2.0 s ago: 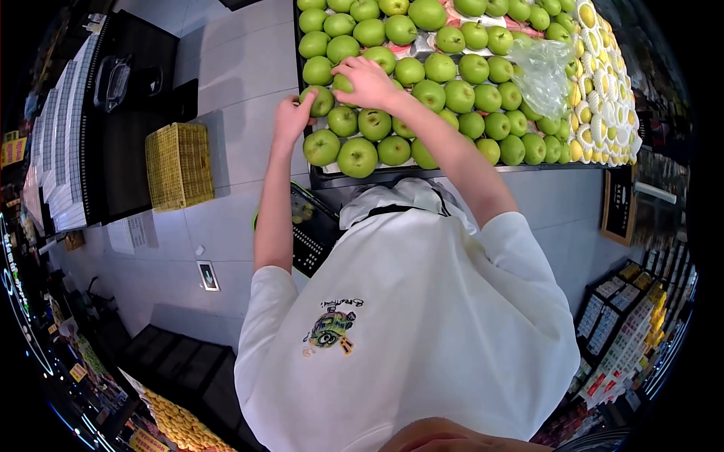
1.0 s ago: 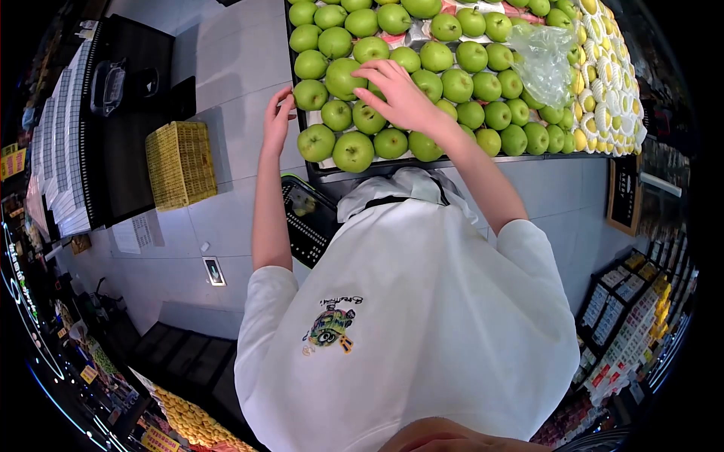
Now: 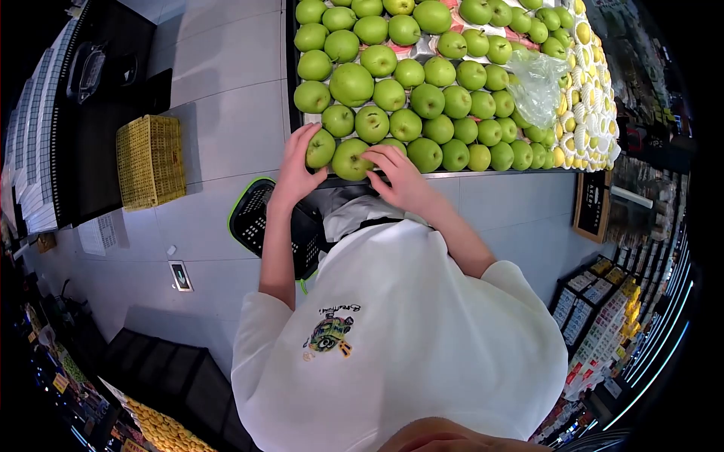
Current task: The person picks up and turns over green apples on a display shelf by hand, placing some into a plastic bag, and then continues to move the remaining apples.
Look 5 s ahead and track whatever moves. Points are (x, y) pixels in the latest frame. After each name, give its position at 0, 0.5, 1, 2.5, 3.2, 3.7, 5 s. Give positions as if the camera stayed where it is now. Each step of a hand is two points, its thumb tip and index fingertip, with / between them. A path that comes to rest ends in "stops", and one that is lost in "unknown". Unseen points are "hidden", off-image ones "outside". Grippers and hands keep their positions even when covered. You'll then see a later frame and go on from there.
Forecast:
left hand: (326, 169)/(319, 126) (329, 153)/(303, 118) (361, 104)/(367, 67) (313, 56)/(301, 53) (321, 103)/(303, 78) (321, 95)/(291, 77) (463, 72)/(468, 33)
right hand: (371, 177)/(364, 157) (407, 177)/(403, 156) (439, 176)/(437, 156) (416, 92)/(414, 73) (344, 98)/(333, 70) (372, 85)/(367, 58) (456, 56)/(483, 31)

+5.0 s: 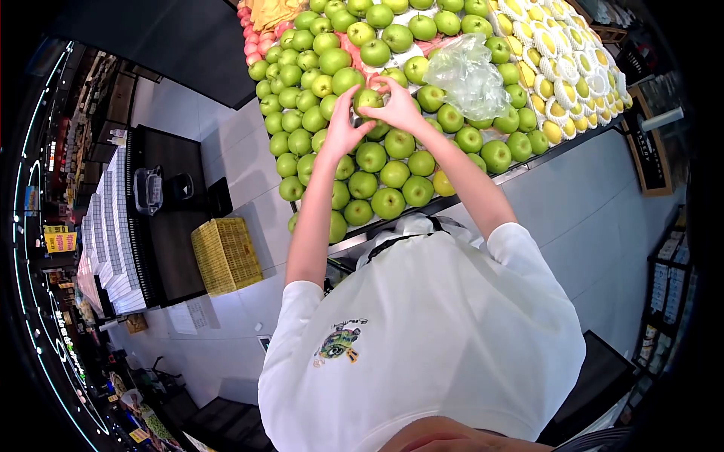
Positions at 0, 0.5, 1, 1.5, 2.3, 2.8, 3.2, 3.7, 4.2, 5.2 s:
clear plastic bag: (467, 77) (467, 77) (467, 77) (467, 77) (467, 77) (467, 77) (467, 77) (470, 81) (404, 182) (387, 217)
left hand: (373, 120)/(356, 87) (379, 96)/(356, 99) (388, 101)/(360, 88) (381, 105)/(362, 86) (388, 152)/(377, 138) (399, 210)/(387, 194) (399, 212)/(387, 193) (399, 208)/(388, 190) (360, 172)/(380, 163) (380, 238)/(365, 232)
right hand: (360, 111)/(375, 72) (399, 91)/(404, 78) (404, 102)/(405, 88) (407, 104)/(406, 93) (409, 135)/(406, 121) (407, 193)/(398, 179) (436, 125)/(439, 107) (481, 92)/(491, 76) (433, 193)/(429, 173) (402, 248)/(386, 227)

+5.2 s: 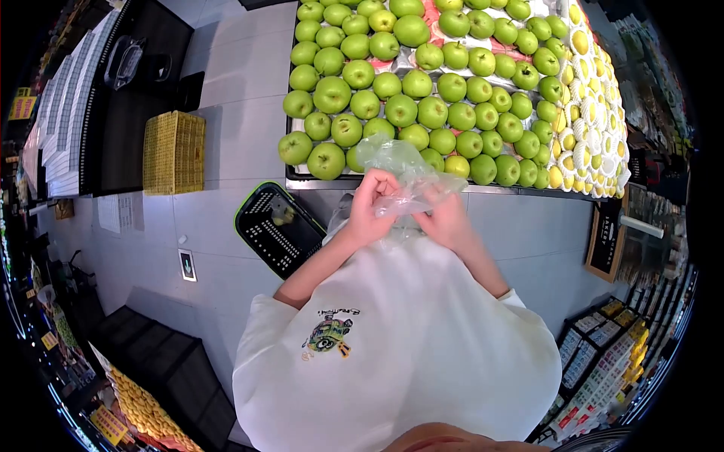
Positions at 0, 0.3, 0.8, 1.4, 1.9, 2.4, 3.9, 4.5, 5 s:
clear plastic bag: (405, 179) (391, 198) (387, 215) (410, 217) (422, 205) (403, 192) (431, 206) (441, 204) (461, 198)
left hand: (403, 198)/(391, 185) (399, 224)/(386, 210) (407, 260)/(425, 251) (410, 224)/(410, 213) (414, 220)/(416, 205) (400, 206)/(408, 189) (423, 221)/(428, 213) (430, 212)/(435, 206) (460, 206)/(464, 197)
right hand: (412, 216)/(406, 188) (408, 201)/(397, 170) (415, 214)/(410, 209) (444, 238)/(441, 233) (458, 186)/(466, 165) (454, 184)/(466, 157) (463, 175)/(468, 161) (455, 181)/(466, 159) (500, 206)/(505, 174)

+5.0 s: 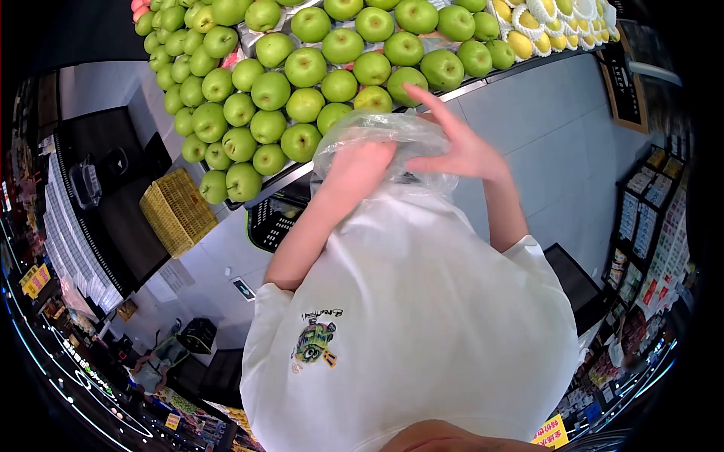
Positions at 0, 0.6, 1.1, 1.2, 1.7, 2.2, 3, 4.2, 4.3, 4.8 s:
clear plastic bag: (382, 147) (446, 10) (436, 20) (431, 15) stops
left hand: (387, 156)/(388, 142) (342, 93)/(340, 75) (344, 97)/(347, 70) (344, 98)/(348, 71) (339, 95)/(343, 72) (290, 97)/(297, 89) (267, 123)/(267, 116) (312, 120)/(291, 101) stops
right hand: (416, 148)/(406, 97) (476, 2)/outside (439, 38)/outside (448, 33)/(453, 5) (353, 91)/(351, 71) (342, 97)/(342, 71) (335, 94)/(342, 74) (336, 83)/(340, 69) (340, 74)/(343, 60) (456, 25)/(473, 8)

